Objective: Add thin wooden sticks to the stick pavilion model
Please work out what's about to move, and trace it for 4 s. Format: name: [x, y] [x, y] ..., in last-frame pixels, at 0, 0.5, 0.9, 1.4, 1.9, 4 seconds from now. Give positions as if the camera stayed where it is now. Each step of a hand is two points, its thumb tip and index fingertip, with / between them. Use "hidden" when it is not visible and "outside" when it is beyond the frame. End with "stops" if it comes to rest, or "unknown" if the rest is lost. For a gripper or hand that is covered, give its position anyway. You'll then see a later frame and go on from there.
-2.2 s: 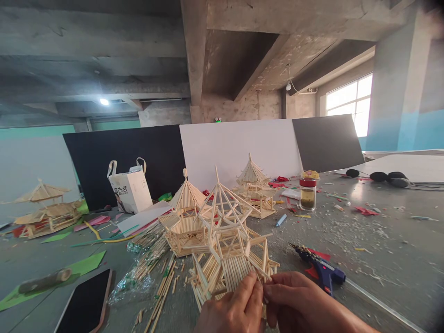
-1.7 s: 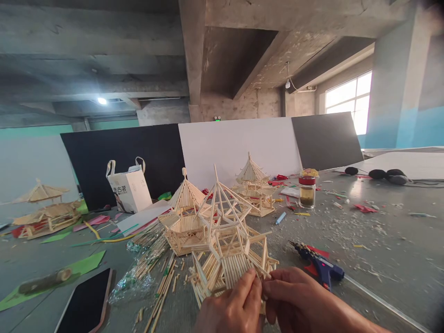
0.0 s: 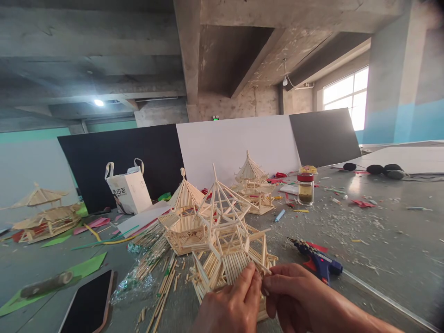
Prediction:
thin wooden stick: [259, 265] [260, 265] [259, 264] [259, 265] [260, 265] outside
left hand: [238, 298]/[258, 273] [235, 298]/[257, 270] [235, 293]/[251, 267] [240, 299]/[257, 276] [241, 300]/[258, 275] outside/[271, 305]
right hand: [259, 279]/[263, 303] [261, 279]/[265, 296] [260, 278]/[264, 292] [258, 273]/[262, 292] [259, 280]/[260, 291] unknown

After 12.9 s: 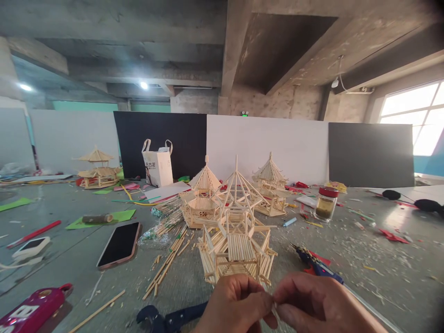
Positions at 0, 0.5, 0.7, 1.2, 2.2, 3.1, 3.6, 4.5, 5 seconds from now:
short wooden stick: [275, 307] [273, 300] [269, 291] [257, 267] [257, 253] [254, 251] stops
left hand: [278, 298]/[270, 316] [276, 297]/[270, 309] [271, 284]/[268, 304] [259, 277]/[262, 281] [255, 265]/[258, 281] [258, 260]/[255, 278] [257, 262]/[257, 280] [262, 259]/[258, 282] [263, 262]/[263, 278]

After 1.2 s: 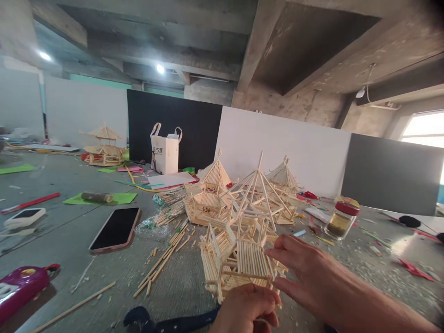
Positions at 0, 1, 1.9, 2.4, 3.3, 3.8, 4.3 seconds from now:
short wooden stick: [272, 285] [269, 266] stops
left hand: [275, 300]/[276, 304] [267, 280]/[271, 301] [274, 276]/[268, 299] [271, 278]/[270, 300] [279, 277]/[272, 304] [281, 280]/[277, 299] [277, 277]/[272, 297]
right hand: [282, 278]/[265, 261] [280, 277]/[262, 257] [281, 279]/[264, 257] [283, 280]/[265, 260] [281, 278]/[275, 284] [289, 282]/[279, 290] [282, 277]/[275, 282]

